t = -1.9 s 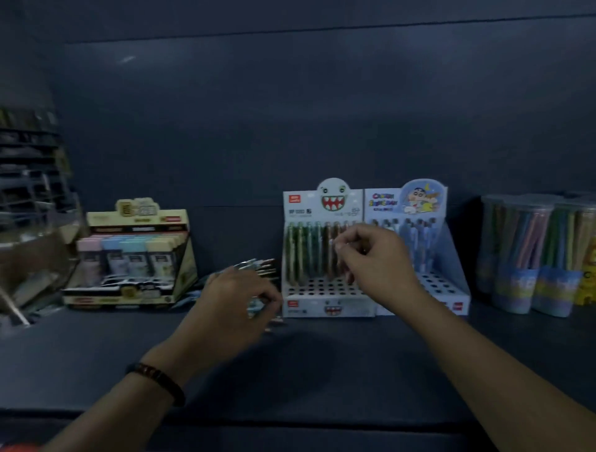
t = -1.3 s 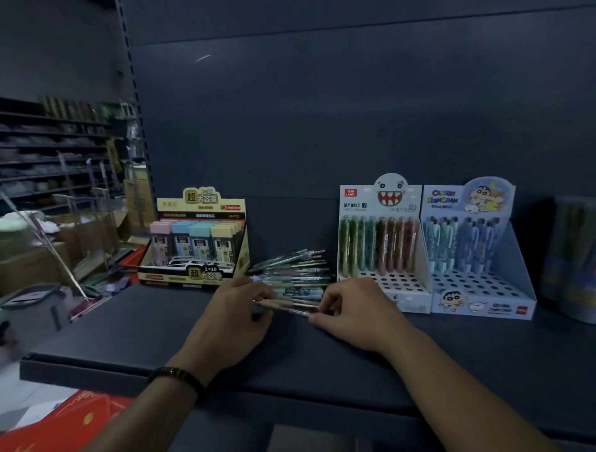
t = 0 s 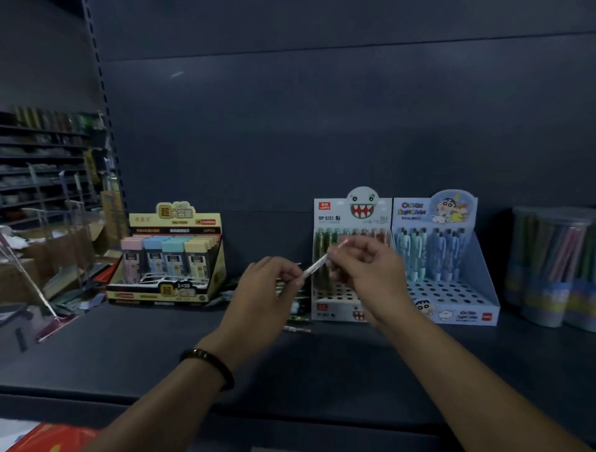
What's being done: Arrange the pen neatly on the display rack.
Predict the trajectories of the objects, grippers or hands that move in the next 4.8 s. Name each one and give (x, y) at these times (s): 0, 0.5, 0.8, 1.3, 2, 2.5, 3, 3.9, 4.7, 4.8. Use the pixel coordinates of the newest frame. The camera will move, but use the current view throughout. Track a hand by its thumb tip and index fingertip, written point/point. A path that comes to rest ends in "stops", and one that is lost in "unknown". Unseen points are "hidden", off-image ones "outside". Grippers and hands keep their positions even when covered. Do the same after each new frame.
pinkish-brown pen: (321, 262) (383, 244) (381, 253) (378, 254) stops
pale pink pen: (291, 328) (291, 328) (291, 328) (291, 328) (291, 328) (285, 323) (297, 312) (401, 244) (390, 256) (389, 257)
left hand: (299, 279)/(300, 279) (369, 298)/(371, 298) (370, 305)/(373, 298) (370, 305)/(372, 297) (347, 285)/(352, 274) (258, 327)/(268, 305) (269, 320)/(274, 315) (372, 306)/(374, 297) (358, 307)/(371, 300) (357, 307)/(371, 301)
right hand: (331, 254)/(336, 246) (392, 217)/(395, 207) (382, 229)/(382, 214) (378, 230)/(378, 214) (386, 239)/(378, 220) (292, 325)/(309, 324) (308, 311)/(316, 308) (406, 219)/(408, 207) (395, 237)/(387, 227) (393, 239)/(385, 231)

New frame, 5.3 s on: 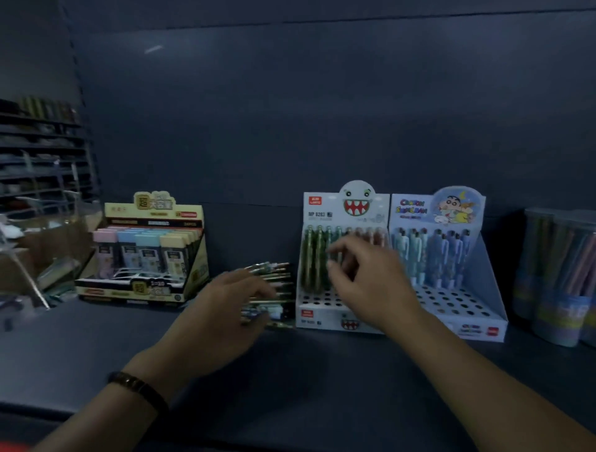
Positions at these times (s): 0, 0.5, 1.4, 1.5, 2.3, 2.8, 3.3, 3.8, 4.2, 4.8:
olive green pen: (245, 320) (247, 321) (315, 239) (319, 244) (306, 265) stops
olive green pen: hidden hidden hidden hidden hidden (267, 301) (269, 284) (290, 275) (330, 252) (317, 267)
left hand: (267, 315)/(275, 299) (225, 324)/(236, 303) (302, 277)/(304, 261) (304, 294)/(297, 270) (259, 289)/(270, 285) (264, 302)/(271, 294) (261, 289)/(265, 284) (286, 277)/(289, 270) (300, 306)/(303, 300) (288, 305)/(292, 301)
right hand: (330, 259)/(328, 254) (270, 323)/(279, 321) (326, 208)/(333, 199) (329, 211)/(335, 206) (312, 243)/(307, 229) (327, 248)/(314, 224) (328, 246)/(320, 241) (301, 253)/(300, 233) (344, 223)/(346, 206) (321, 247)/(313, 231)

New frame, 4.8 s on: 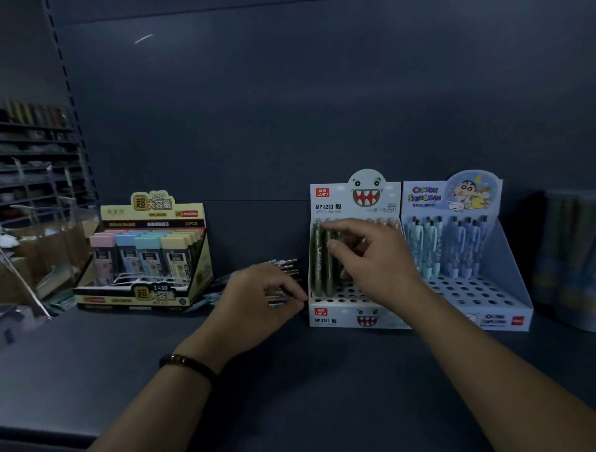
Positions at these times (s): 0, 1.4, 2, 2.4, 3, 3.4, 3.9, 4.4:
teal green pen: hidden hidden hidden hidden (335, 243) (357, 243) (349, 253) (340, 253)
left hand: (300, 304)/(304, 300) (251, 290)/(257, 290) (248, 301)/(257, 300) (262, 277)/(268, 286) (307, 281)/(312, 277) (319, 306)/(333, 299) (314, 307)/(332, 302) (276, 290)/(290, 285)
right hand: (332, 240)/(323, 224) (346, 235)/(336, 235) (349, 233)/(339, 233) (345, 234)/(335, 235) (349, 217)/(350, 203) (367, 213)/(366, 197) (350, 231)/(342, 211) (354, 245)/(334, 214)

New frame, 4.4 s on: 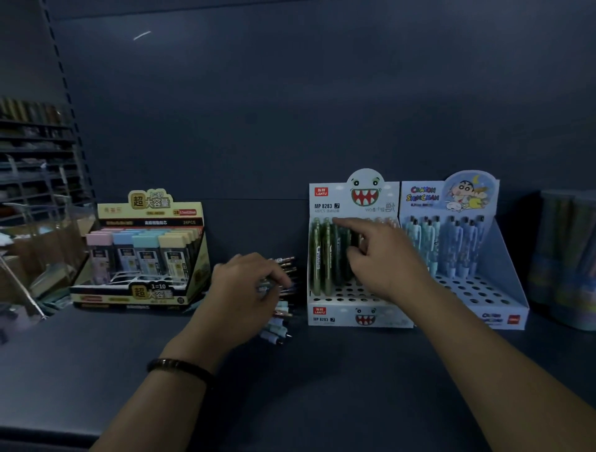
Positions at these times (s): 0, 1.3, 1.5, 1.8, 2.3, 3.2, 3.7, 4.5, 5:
periwinkle blue cartoon pen: (269, 336) (256, 333) (263, 324) (310, 270) (378, 223) (510, 248) (497, 251) (488, 251) (481, 251)
light aqua cartoon pen: hidden hidden hidden hidden hidden (282, 316) (282, 316) (265, 315) (255, 314)
left hand: (275, 289)/(289, 283) (258, 267)/(258, 266) (264, 274)/(267, 280) (278, 298)/(287, 295) (359, 259)/(361, 261) (475, 317)/(481, 301) (476, 318)/(481, 300) (366, 279)/(377, 270) (248, 313)/(259, 304)
right hand: (352, 244)/(333, 213) (258, 348)/(276, 337) (276, 319)/(288, 322) (328, 235)/(331, 254) (389, 192)/(388, 200) (520, 210)/(517, 198) (508, 222)/(495, 220) (432, 227)/(423, 227) (284, 308)/(290, 310)

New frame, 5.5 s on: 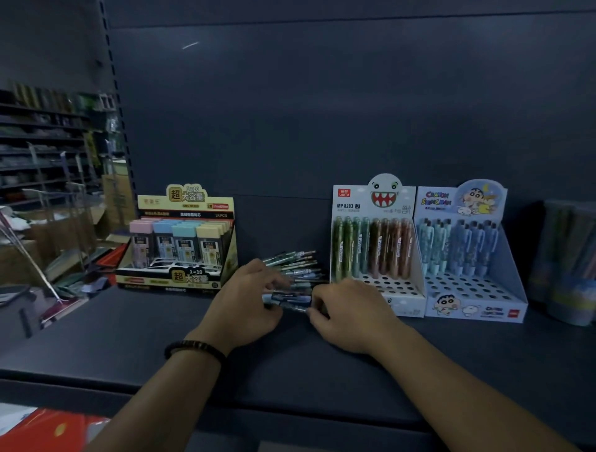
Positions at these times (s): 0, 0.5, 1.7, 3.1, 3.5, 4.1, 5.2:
light aqua cartoon pen: (286, 299) (313, 276) (467, 236) (450, 251) stops
periwinkle blue cartoon pen: hidden hidden (302, 296) (302, 296) (302, 296) (282, 303) (428, 243)
left hand: (276, 306)/(290, 289) (295, 292)/(303, 286) (447, 303)/(452, 286) (424, 286)/(436, 277) (286, 282)/(296, 277) (267, 301)/(275, 294) (409, 274)/(399, 267)
right hand: (307, 305)/(319, 308) (334, 252)/(337, 270) (481, 212)/(481, 193) (467, 228)/(460, 214) (339, 263)/(338, 271) (298, 300)/(308, 302) (440, 220)/(443, 206)

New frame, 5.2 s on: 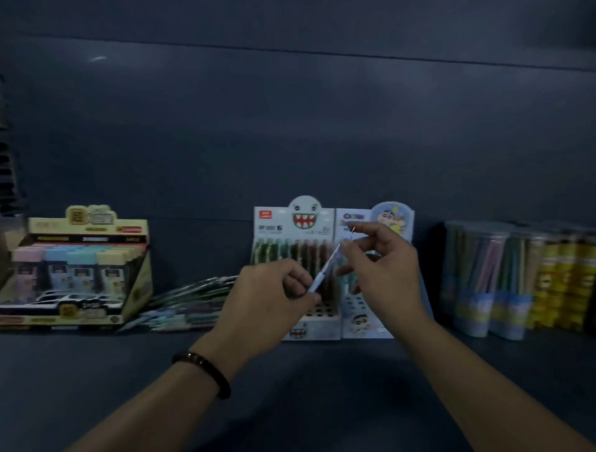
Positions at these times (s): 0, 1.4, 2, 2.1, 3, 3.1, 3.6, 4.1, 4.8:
periwinkle blue cartoon pen: (330, 264) (386, 271) hidden hidden (365, 271) (365, 271) (365, 271) hidden hidden
brown pen: hidden hidden hidden hidden (196, 307) (197, 306) (231, 267) (308, 242) (308, 267)
left hand: (320, 296)/(309, 289) (373, 319)/(376, 308) (290, 278)/(300, 265) (239, 280)/(253, 269) (189, 310)/(193, 306) (182, 304)/(186, 304) (193, 284)/(195, 281) (274, 321)/(281, 301) (264, 330)/(280, 312)
right hand: (347, 240)/(349, 226) (398, 252)/(384, 242) (341, 248)/(333, 241) (299, 255)/(293, 250) (237, 296)/(234, 298) (240, 296)/(235, 301) (246, 260)/(246, 267) (317, 215)/(327, 201) (306, 247)/(307, 232)

